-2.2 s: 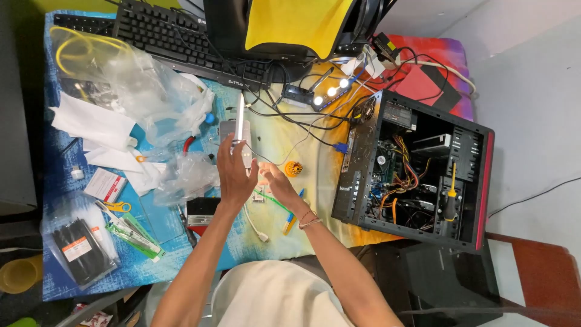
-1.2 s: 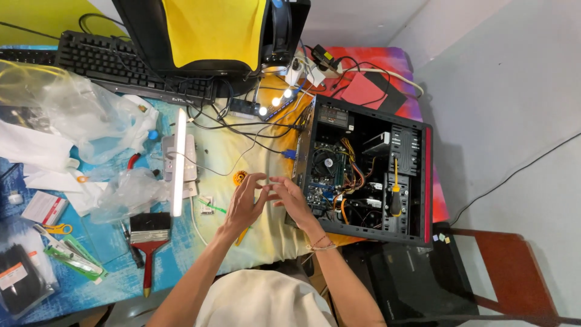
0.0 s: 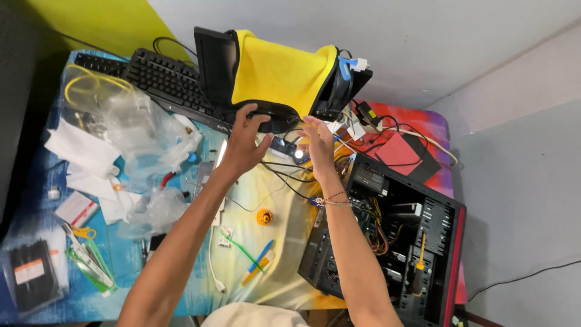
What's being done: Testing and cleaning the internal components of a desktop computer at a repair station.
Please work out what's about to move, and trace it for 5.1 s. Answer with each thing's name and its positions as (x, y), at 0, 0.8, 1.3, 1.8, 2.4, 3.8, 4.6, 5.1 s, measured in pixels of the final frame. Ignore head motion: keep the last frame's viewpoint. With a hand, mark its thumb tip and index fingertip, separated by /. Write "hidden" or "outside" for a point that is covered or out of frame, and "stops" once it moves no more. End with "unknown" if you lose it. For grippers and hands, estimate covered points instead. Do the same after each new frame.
yellow and grey microfiber cloth: (280, 74) (224, 60) (214, 59) (212, 60) (220, 167) (250, 220) (265, 254) (290, 305)
left hand: (269, 133)/(268, 120) (178, 47)/(173, 32) (196, 65)/(182, 39) (212, 70)/(206, 48) (202, 155)/(206, 139) (192, 209)/(192, 208) (225, 291)/(209, 247) outside/(240, 305)
right hand: (306, 125)/(303, 119) (265, 95)/(267, 84) (264, 123)/(259, 121) (266, 145)/(261, 141) (242, 167)/(230, 170) (293, 196)/(276, 191) (314, 221)/(285, 216) (349, 270)/(323, 295)

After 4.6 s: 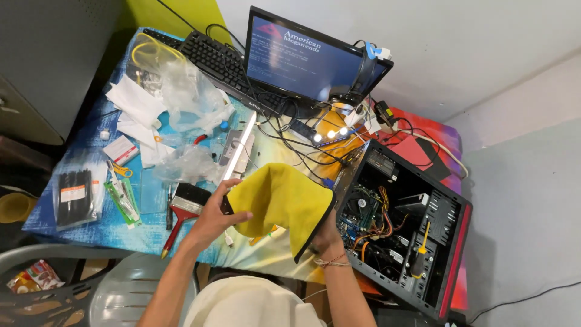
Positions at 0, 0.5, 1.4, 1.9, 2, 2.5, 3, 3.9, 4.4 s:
yellow and grey microfiber cloth: (281, 203) (302, 250) (281, 225) (287, 227) (271, 238) (284, 222) (295, 215) (307, 225) (319, 222)
left hand: (247, 217)/(237, 181) (242, 262)/(258, 231) (237, 224)/(224, 196) (210, 232)/(202, 191) (212, 220)/(209, 195) (220, 201)/(228, 192) (225, 185)/(235, 187) (249, 198)/(258, 186) (262, 174)/(269, 170)
right hand: (329, 178)/(304, 172) (357, 223)/(332, 232) (340, 230)/(346, 205) (334, 230)/(343, 209) (339, 217)/(344, 220) (350, 214)/(341, 213) (367, 235)/(362, 232) (390, 246)/(386, 240) (383, 252)/(393, 239)

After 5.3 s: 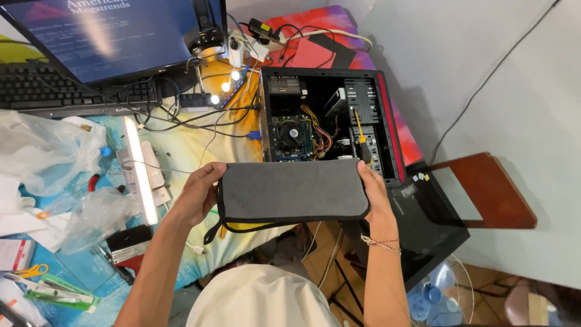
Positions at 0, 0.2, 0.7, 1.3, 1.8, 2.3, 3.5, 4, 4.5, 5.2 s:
yellow and grey microfiber cloth: (292, 191) (311, 183) (345, 172) (368, 177) (372, 182) (364, 188) (322, 188) (325, 190) (328, 189) (311, 188)
left hand: (224, 166)/(231, 171) (243, 164)/(247, 172) (299, 187)/(284, 175) (382, 174)/(378, 167) (363, 169)/(359, 171) (341, 171)/(333, 173) (305, 180)/(285, 166) (305, 182)/(299, 174) (306, 181)/(299, 172) (292, 170)/(284, 157)
right hand: (358, 160)/(349, 171) (372, 152)/(363, 159) (399, 155)/(394, 148) (375, 182)/(370, 170) (389, 173)/(383, 160) (383, 170)/(377, 153) (338, 171)/(333, 163) (344, 173)/(337, 166) (347, 172)/(339, 165) (339, 173)/(332, 167)

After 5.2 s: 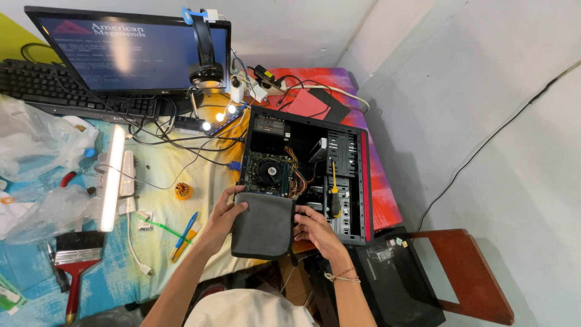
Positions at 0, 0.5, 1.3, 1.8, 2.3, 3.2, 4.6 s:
yellow and grey microfiber cloth: (263, 225) (253, 226) (272, 228) (287, 230) (286, 245) (156, 217) (118, 155)
left hand: (245, 203)/(244, 189) (242, 210)/(235, 197) (260, 213)/(252, 212) (266, 212)/(263, 225) (264, 229)/(261, 219) (146, 203)/(141, 208) (69, 152)/(93, 143)
right hand: (295, 216)/(291, 210) (289, 208)/(284, 201) (311, 213)/(303, 207) (319, 218)/(312, 211) (297, 227)/(290, 221) (165, 162)/(173, 138) (98, 140)/(144, 141)

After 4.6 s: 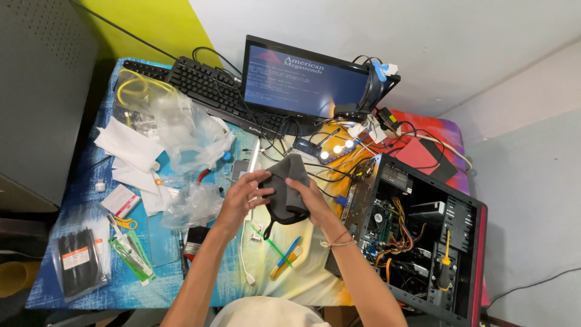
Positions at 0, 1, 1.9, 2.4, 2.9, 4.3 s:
yellow and grey microfiber cloth: (285, 189) (365, 228) (482, 220) (448, 265) (451, 272) (457, 224)
yellow and black screwdriver: (446, 260) (446, 260) (437, 258) (423, 271) (426, 282) (401, 250)
left hand: (256, 181)/(265, 171) (370, 226)/(351, 213) (444, 271)/(446, 260) (433, 278)/(435, 275) (437, 287)/(438, 286) (415, 253)/(414, 252)
right hand: (281, 175)/(297, 175) (364, 241)/(356, 223) (482, 223)/(489, 212) (449, 281)/(445, 264) (458, 280)/(454, 265) (470, 227)/(473, 218)

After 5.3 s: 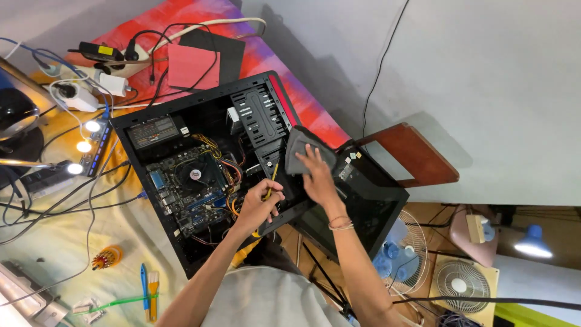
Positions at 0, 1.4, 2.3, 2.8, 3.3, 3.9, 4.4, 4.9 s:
yellow and grey microfiber cloth: (307, 151) (306, 142) (282, 197) (289, 184) (289, 204) (290, 213) stops
yellow and black screwdriver: (267, 195) (263, 209) (250, 220) (246, 223) stops
left hand: (279, 195)/(282, 191) (273, 208)/(275, 203) (261, 217)/(263, 212) (256, 222)/(258, 214) stops
right hand: (307, 176)/(296, 154) (305, 159)/(306, 135) (291, 189)/(284, 188) (297, 173)/(296, 164) (282, 188)/(283, 177) (282, 197)/(270, 192) (281, 196)/(273, 195) (291, 190)/(293, 199)

